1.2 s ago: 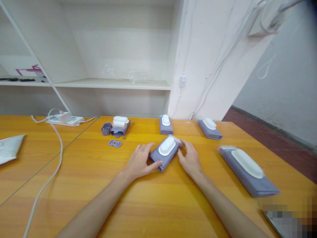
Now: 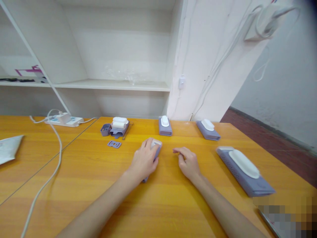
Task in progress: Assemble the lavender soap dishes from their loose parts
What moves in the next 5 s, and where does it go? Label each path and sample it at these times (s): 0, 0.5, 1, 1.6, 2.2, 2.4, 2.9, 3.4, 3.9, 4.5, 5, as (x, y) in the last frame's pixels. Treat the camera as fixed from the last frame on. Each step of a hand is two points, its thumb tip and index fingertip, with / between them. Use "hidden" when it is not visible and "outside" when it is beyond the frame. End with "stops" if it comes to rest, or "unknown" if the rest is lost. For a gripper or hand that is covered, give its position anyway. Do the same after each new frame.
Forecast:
assembled lavender dish with white top: (153, 156) (88, 179) (78, 180) (79, 179) (76, 172) stops
white cylindrical roller: (118, 125) (118, 125) (118, 125) (118, 125) (118, 125) (122, 124) (126, 125) (150, 148) (148, 146) stops
left hand: (156, 157)/(160, 146) (99, 172)/(103, 158) (92, 170)/(94, 156) (99, 160)/(97, 152) (125, 127)/(117, 120) (128, 124)/(118, 118) (130, 126)/(123, 121) (155, 150)/(149, 144) (138, 124)/(129, 119) (131, 122)/(123, 119) (132, 123)/(124, 119)

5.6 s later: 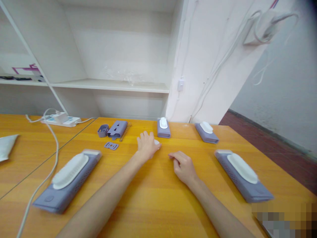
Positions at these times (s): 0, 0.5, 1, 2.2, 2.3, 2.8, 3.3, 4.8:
white cylindrical roller: (144, 150) (144, 150) (144, 150) (144, 150) (144, 150) (147, 150) (146, 149) (189, 148)
clear plastic cap: (145, 151) (145, 151) (145, 151) (145, 151) (145, 151) (147, 150) (146, 150) (185, 149)
lavender body with two keyhole slots: (117, 129) (119, 127) (118, 128) (165, 168) (162, 164) (161, 162) stops
left hand: (161, 144)/(152, 137) (129, 126)/(122, 124) (124, 130)/(116, 126) (159, 181)/(163, 162) (156, 178)/(161, 161) (140, 155)/(145, 151) (142, 150)/(141, 149) (162, 169)/(161, 155)
right hand: (176, 159)/(168, 157) (176, 159)/(168, 158) (176, 159)/(168, 158) (187, 149)/(184, 146) (186, 149)/(183, 146) (186, 150)/(182, 147) (186, 151)/(181, 146) (188, 144)/(191, 142)

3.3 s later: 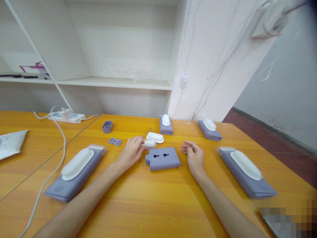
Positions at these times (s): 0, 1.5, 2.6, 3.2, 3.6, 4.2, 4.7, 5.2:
white cylindrical roller: (150, 144) (192, 143) (181, 145) (180, 144) (182, 150) (177, 153) (176, 154) (174, 152)
clear plastic cap: (150, 145) (188, 145) (178, 143) (170, 138) stops
left hand: (145, 146)/(144, 145) (165, 164)/(164, 151) (165, 163)/(164, 150) (168, 168)/(163, 151) (166, 169)/(161, 149) (165, 168)/(161, 146) (164, 166)/(160, 146) (162, 163)/(157, 144)
right hand: (188, 148)/(184, 143) (190, 141)/(194, 139) (188, 143)/(188, 143) (183, 145)/(186, 141) (186, 143)/(184, 141) (178, 147)/(176, 145) (176, 147)/(174, 147) (167, 164)/(171, 143)

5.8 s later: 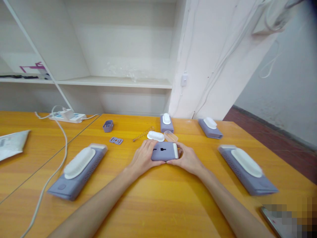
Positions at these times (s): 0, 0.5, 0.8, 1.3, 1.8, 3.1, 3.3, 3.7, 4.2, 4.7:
white cylindrical roller: (175, 151) (175, 149) (175, 151) (178, 152) (174, 148) (174, 143) (174, 143) (174, 143) (174, 141) hidden
right hand: (168, 162)/(171, 144) (168, 160)/(174, 141) (168, 159)/(171, 143) (178, 147)/(174, 143) (174, 149)/(170, 149) (175, 146)/(173, 144) (175, 145)/(173, 144) (175, 146)/(173, 144) (176, 144)/(175, 145) (178, 144)/(175, 144)

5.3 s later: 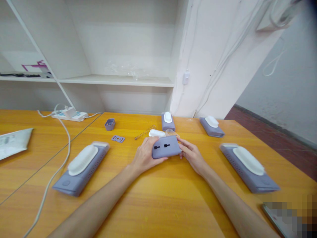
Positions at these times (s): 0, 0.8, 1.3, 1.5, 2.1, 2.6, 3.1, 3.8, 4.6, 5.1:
lavender body with two keyhole slots: (165, 147) (166, 147) (167, 150) (166, 148) (165, 147) (163, 147) (158, 147) (161, 142) (158, 146) (159, 147)
left hand: (166, 159)/(160, 139) (166, 159)/(159, 139) (166, 162)/(161, 140) (165, 160)/(159, 139) (165, 158)/(157, 138) (163, 154)/(154, 140) (162, 142)/(157, 129) (158, 142)/(153, 130) (157, 156)/(155, 140) (157, 159)/(157, 142)
right hand: (180, 145)/(176, 138) (181, 149)/(174, 142) (182, 145)/(177, 146) (183, 152)/(176, 141) (181, 144)/(175, 143) (177, 144)/(171, 148) (172, 146)/(164, 152) (181, 141)/(180, 144) (186, 142)/(183, 138) (176, 147)/(181, 134)

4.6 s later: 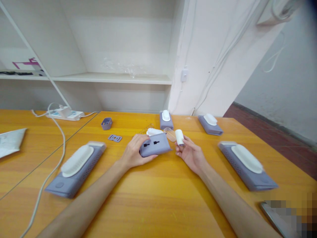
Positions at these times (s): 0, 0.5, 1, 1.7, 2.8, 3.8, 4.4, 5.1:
white cylindrical roller: (180, 138) (175, 143) (174, 144) (173, 144) (172, 146) (169, 138) (166, 133) (174, 148)
clear plastic cap: (170, 134) (170, 134) (170, 134) (170, 134) (170, 134) (172, 134) (170, 149) (176, 148)
left hand: (154, 156)/(152, 139) (154, 159)/(154, 141) (155, 158)/(154, 141) (155, 158)/(154, 139) (155, 159)/(155, 141) (154, 153)/(149, 136) (153, 150)/(147, 134) (156, 162)/(156, 144)
right hand: (184, 140)/(181, 137) (174, 146)/(179, 133) (172, 146)/(177, 133) (172, 145)/(173, 134) (165, 157)/(169, 135) (176, 147)/(176, 136) (172, 150)/(175, 136) (175, 143)/(175, 137)

